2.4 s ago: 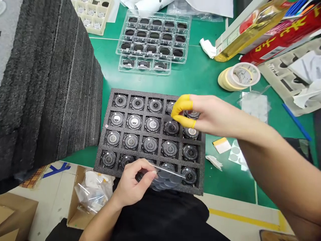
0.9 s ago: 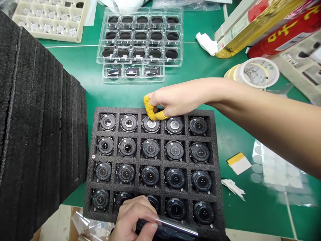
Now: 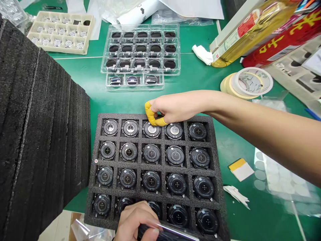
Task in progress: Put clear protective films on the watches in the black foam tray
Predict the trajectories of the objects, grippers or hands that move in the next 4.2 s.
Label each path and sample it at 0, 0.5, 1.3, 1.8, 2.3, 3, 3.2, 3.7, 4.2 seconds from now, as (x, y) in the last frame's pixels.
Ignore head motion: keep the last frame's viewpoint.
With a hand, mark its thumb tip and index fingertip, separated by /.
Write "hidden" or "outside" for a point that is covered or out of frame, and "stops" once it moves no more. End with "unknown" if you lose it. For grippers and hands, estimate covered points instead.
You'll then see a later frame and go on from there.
clear backing sheet of round films: (175, 234) (174, 233) (172, 236) outside outside outside outside outside outside
left hand: (158, 234)/(160, 228) (157, 234)/(160, 227) (155, 234)/(158, 229) outside outside outside outside outside outside
right hand: (155, 126)/(161, 126) (157, 124)/(162, 126) (159, 125)/(161, 127) outside/(167, 228) outside outside outside outside outside

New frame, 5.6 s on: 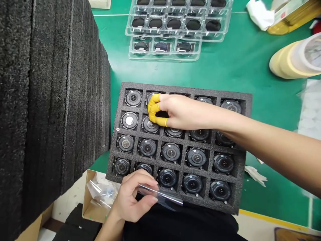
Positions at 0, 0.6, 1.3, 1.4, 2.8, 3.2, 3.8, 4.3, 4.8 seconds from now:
yellow and white scraper card: hidden hidden hidden hidden (270, 146) (273, 141) (279, 131) (187, 93) (176, 95)
left hand: (157, 202)/(157, 187) (157, 202)/(157, 187) (157, 202)/(157, 187) (157, 203)/(157, 187) (154, 191)/(154, 186) (162, 204)/(156, 181) (156, 196)/(153, 184) stops
right hand: (154, 120)/(158, 125) (155, 120)/(158, 124) (156, 120)/(159, 124) (156, 120)/(159, 124) (275, 153)/(273, 144) unknown

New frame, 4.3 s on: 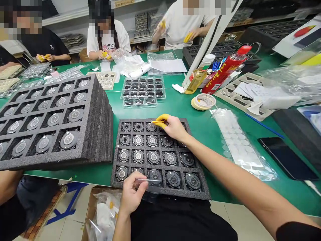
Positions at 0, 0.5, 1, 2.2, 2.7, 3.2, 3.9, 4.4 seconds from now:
yellow and white scraper card: (156, 123) (152, 124) (152, 124) (169, 122) (168, 122) (167, 124) (168, 121) (122, 113)
left hand: (146, 182)/(146, 181) (146, 182)/(147, 182) (145, 182)/(146, 181) (145, 181)/(146, 180) (145, 181)/(146, 180) (145, 181)/(146, 180) (146, 181)/(147, 181) (150, 189)/(150, 182)
right hand: (154, 123)/(154, 125) (154, 126)/(151, 128) (150, 123)/(153, 124) (166, 121)/(172, 124) (169, 124)/(166, 124) (171, 126)/(168, 126) (170, 121)/(170, 122) (117, 112)/(117, 109)

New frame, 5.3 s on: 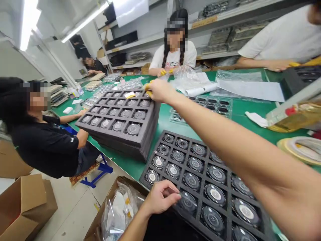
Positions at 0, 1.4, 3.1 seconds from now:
yellow and white scraper card: (148, 91) (126, 93) (237, 151)
yellow and white scraper card: (130, 95) (125, 84) hidden
left hand: (182, 197)/(177, 194) (180, 195)/(177, 194) (177, 190)/(175, 191)
right hand: (146, 92)/(146, 92) (128, 89)/(126, 88) (240, 152)/(241, 157)

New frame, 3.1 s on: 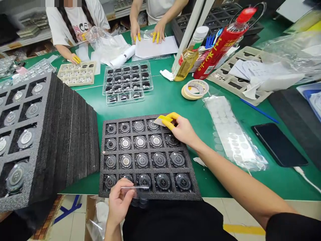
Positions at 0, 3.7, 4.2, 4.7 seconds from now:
yellow and white scraper card: (160, 120) hidden (143, 114) (143, 114)

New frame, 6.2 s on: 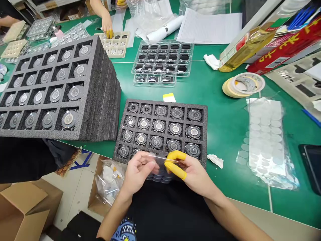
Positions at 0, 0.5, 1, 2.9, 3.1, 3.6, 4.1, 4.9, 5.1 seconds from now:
clear backing sheet of round films: (160, 167) (155, 168) (157, 166) (148, 155) (148, 153) (149, 151) stops
left hand: (155, 162)/(153, 160) (149, 161)/(149, 165) (150, 162)/(150, 165) (140, 156)/(142, 152) (140, 155)/(142, 151) (141, 152)/(143, 149) stops
right hand: (163, 165)/(167, 168) (161, 159)/(162, 161) (161, 160)/(165, 162) unknown

